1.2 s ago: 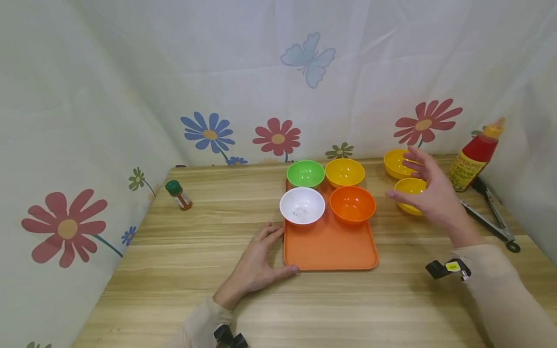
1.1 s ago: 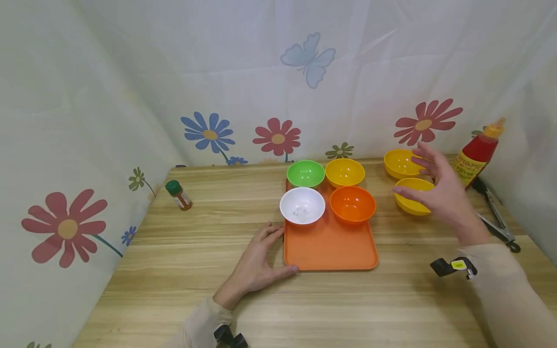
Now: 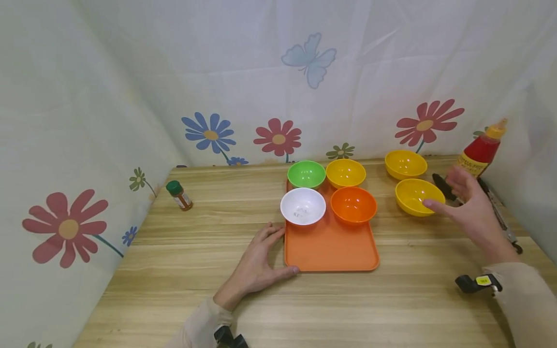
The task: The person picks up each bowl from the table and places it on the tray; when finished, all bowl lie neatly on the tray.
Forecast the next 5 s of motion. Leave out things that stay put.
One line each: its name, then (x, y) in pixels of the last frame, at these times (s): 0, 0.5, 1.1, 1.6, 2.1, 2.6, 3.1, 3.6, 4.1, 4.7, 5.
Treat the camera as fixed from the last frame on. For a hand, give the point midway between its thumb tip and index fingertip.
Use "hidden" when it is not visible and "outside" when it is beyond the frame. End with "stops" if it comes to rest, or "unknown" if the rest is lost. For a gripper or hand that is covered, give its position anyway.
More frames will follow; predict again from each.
yellow plastic bowl: (419, 198) (419, 198) (419, 198) (420, 197) (421, 195) (415, 191) (401, 184) (372, 191) (343, 213) (321, 237) (312, 245)
right hand: (430, 181) (420, 189) (417, 195) unknown

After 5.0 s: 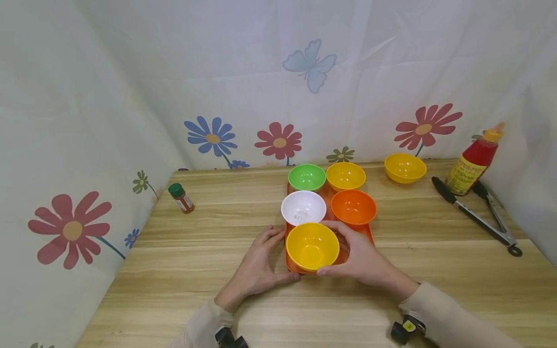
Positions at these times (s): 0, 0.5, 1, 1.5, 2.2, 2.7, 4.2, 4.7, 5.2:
right hand: (312, 243) (306, 247) (307, 247) (307, 247) (314, 234) (338, 204) (408, 155) (407, 153) (403, 155)

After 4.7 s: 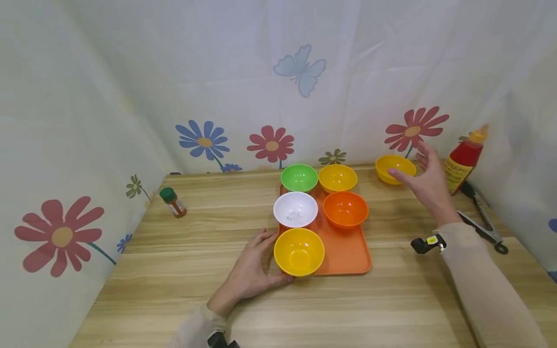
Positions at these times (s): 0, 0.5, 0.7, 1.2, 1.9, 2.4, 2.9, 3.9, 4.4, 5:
yellow plastic bowl: (396, 170) (396, 170) (396, 170) (396, 170) (395, 170) (395, 169) (391, 160) (385, 159) (381, 180) (367, 226)
right hand: (396, 155) (393, 156) (392, 160) (390, 168) (390, 169) (391, 168) (387, 160) (382, 161) (378, 182) (365, 225)

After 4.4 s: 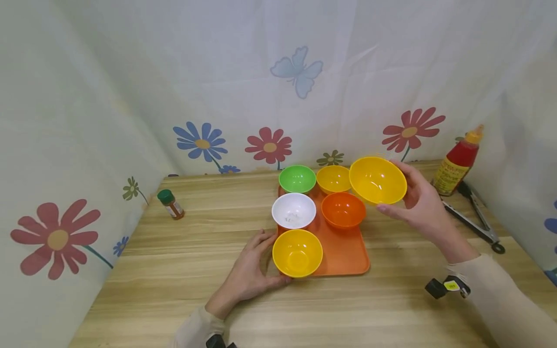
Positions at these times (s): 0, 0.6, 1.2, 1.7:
yellow plastic bowl: (378, 181) (364, 226) (355, 245) (353, 250)
right hand: (375, 183) (362, 225) (353, 242) (350, 247)

